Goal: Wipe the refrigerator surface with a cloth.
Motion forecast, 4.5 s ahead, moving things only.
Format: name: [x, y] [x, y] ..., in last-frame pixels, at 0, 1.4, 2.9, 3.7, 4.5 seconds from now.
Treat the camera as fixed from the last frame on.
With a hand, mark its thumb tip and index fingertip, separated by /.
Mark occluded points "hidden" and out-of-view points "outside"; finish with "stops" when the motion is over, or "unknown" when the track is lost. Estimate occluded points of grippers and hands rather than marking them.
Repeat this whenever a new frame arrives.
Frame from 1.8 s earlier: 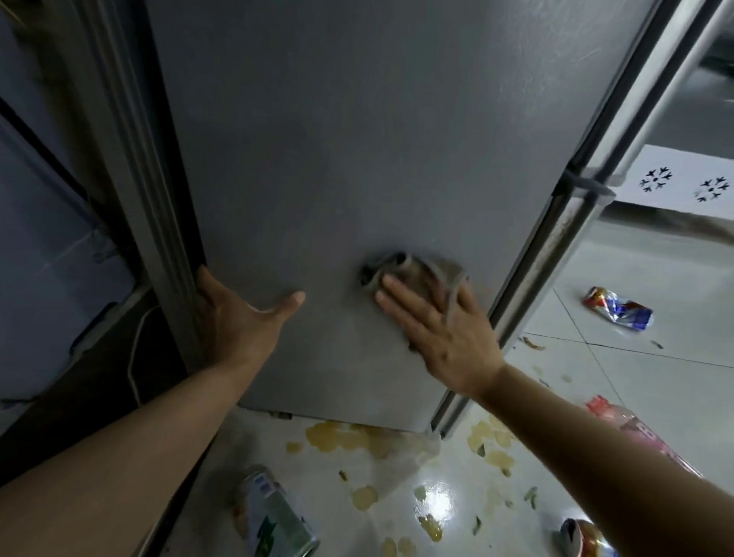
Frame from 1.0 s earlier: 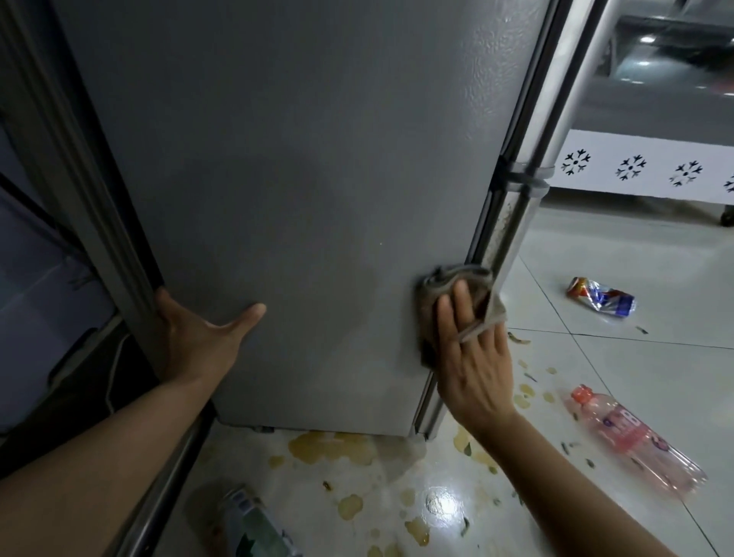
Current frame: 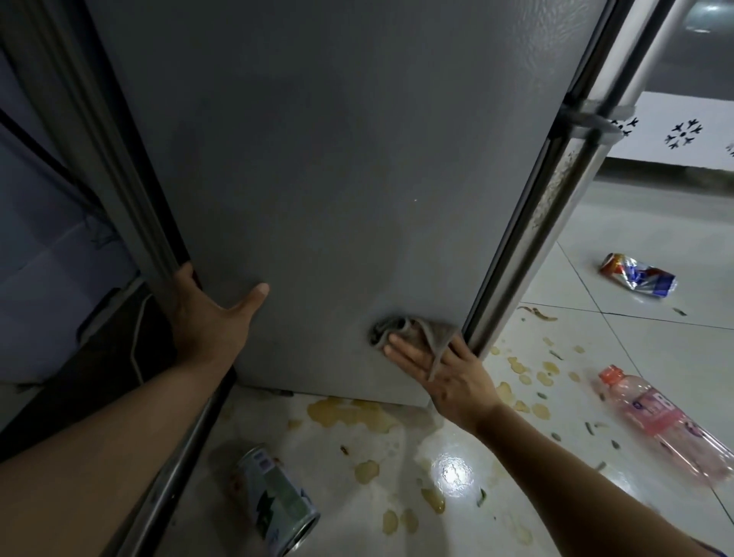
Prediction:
gray-brown cloth: [415, 338] [258, 299] [240, 352] [306, 361] [349, 383]
left hand: [263, 284]/[202, 259] [219, 337]/[217, 295] [221, 370]/[227, 331] [238, 373]/[233, 327] [251, 373]/[224, 325]
right hand: [423, 367]/[386, 339] [268, 330]/[230, 302] [260, 380]/[228, 360] [330, 383]/[290, 369] [385, 398]/[334, 404]

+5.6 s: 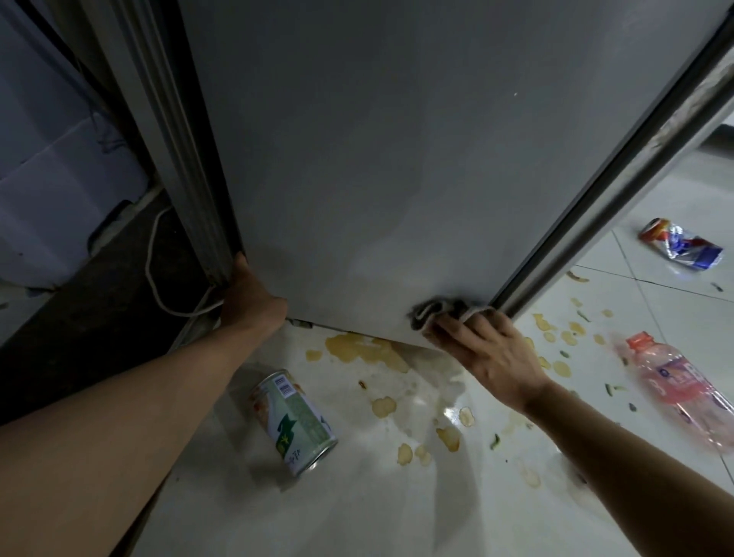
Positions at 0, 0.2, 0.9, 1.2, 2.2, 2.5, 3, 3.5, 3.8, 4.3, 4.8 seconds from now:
gray-brown cloth: [450, 316] [499, 295] [446, 351] [400, 372] [256, 296] [262, 299] [307, 315] [381, 331] [439, 345] [484, 347] [547, 311]
left hand: [277, 296]/[244, 251] [276, 298]/[245, 258] [277, 300]/[242, 247] [259, 307]/[239, 255] [216, 309]/[220, 268] [220, 306]/[223, 263] [243, 306]/[235, 245] [274, 294]/[244, 241] [271, 301]/[251, 254] [414, 314]/[463, 286] [502, 246]/[590, 181]
right hand: [471, 336]/[430, 319] [496, 317]/[493, 296] [459, 378]/[442, 359] [406, 357]/[404, 350] [272, 329]/[238, 308] [275, 333]/[242, 317] [285, 340]/[256, 324] [376, 356]/[353, 334] [438, 367]/[421, 343] [480, 369]/[462, 346] [554, 341]/[566, 278]

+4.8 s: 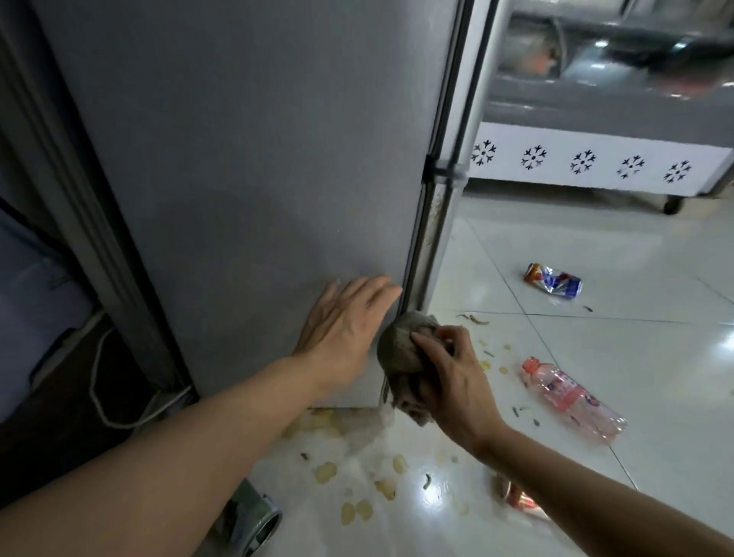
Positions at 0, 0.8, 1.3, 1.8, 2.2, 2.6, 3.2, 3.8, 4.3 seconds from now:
gray-brown cloth: [406, 358] outside outside [455, 109] [447, 180] [429, 264] [393, 379] [380, 416] [432, 419]
left hand: [357, 321]/[397, 273] outside outside [395, 39]/outside [373, 201]/[418, 145] [371, 270]/[408, 236] [349, 344]/[381, 323] [345, 368]/[373, 350] [330, 372]/[380, 325]
right hand: [415, 379]/[414, 333] outside outside [467, 102]/[485, 109] [449, 170]/[461, 174] [431, 259]/[438, 261] [397, 377]/[409, 369] [399, 412]/[405, 401] [446, 405]/[451, 388]

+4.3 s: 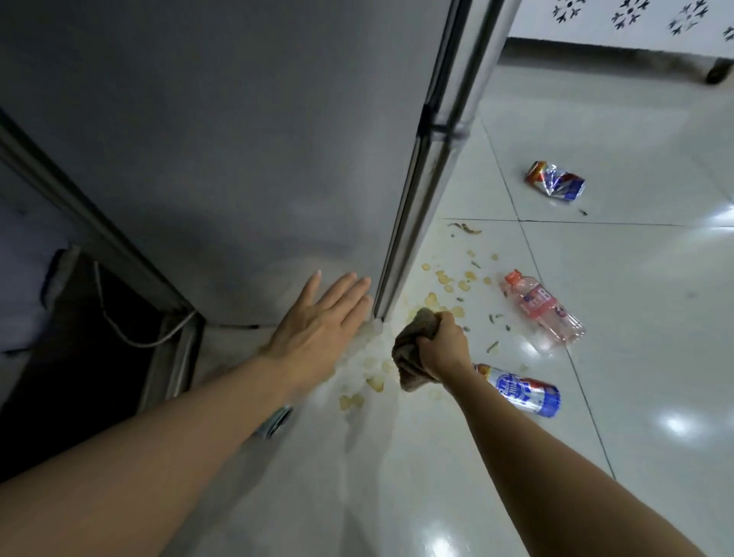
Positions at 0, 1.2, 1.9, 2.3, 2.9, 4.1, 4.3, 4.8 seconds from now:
gray-brown cloth: [414, 347] hidden outside outside outside outside outside outside

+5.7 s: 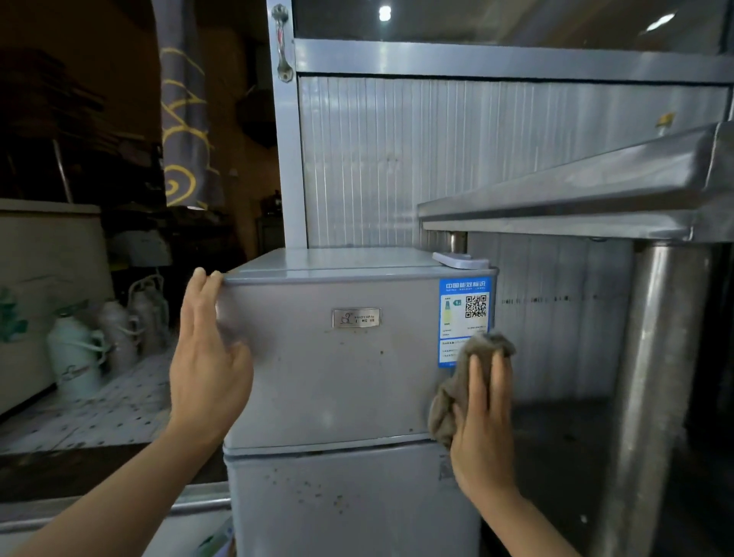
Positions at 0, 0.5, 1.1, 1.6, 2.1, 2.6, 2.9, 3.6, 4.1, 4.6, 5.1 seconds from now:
gray-brown cloth: [466, 381] [400, 391] [345, 379] [314, 386] [269, 400] [236, 393] [247, 421] [260, 454] [295, 449] [345, 450] [468, 443]
left hand: [230, 339]/[214, 271] [238, 363]/[226, 332] [237, 363]/[220, 339] [220, 377]/[223, 343] [216, 442]/[226, 402] [202, 470]/[206, 424] [196, 492]/[196, 447] [195, 484]/[188, 439] [244, 442]/[233, 434] stops
right hand: [448, 400]/[474, 350] [384, 424]/[378, 380] [347, 416]/[315, 374] [309, 424]/[284, 380] [281, 434]/[239, 398] [234, 427]/[221, 396] [259, 447]/[224, 414] [277, 481]/[234, 452] [301, 477]/[264, 445] [343, 475]/[316, 443] [462, 446]/[468, 420]

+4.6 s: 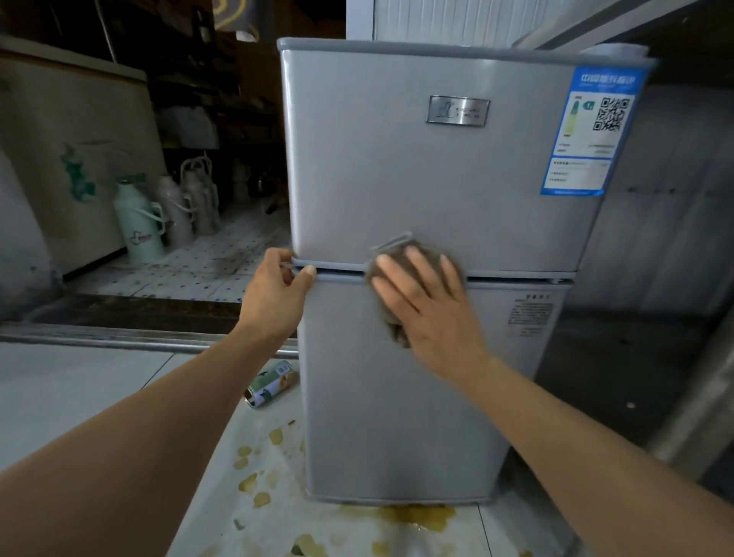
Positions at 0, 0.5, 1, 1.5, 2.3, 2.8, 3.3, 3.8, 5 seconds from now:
gray-brown cloth: [409, 279] [544, 293] [521, 362] [474, 368] [387, 301] [341, 293] [309, 274] [317, 418] [431, 405]
left hand: [310, 259]/[302, 255] [305, 261]/[299, 254] [312, 304]/[302, 296] [308, 307]/[299, 304] [295, 341]/[306, 340] [284, 348]/[304, 349] [264, 362]/[278, 363] [250, 393]/[265, 388] [326, 385]/[305, 377]
right hand: [404, 304]/[379, 266] [536, 296]/[550, 269] [510, 357]/[558, 336] [445, 389]/[465, 356] [385, 327]/[363, 293] [347, 322]/[315, 294] [305, 305]/[291, 283] [333, 443]/[304, 427] [459, 418]/[414, 407]

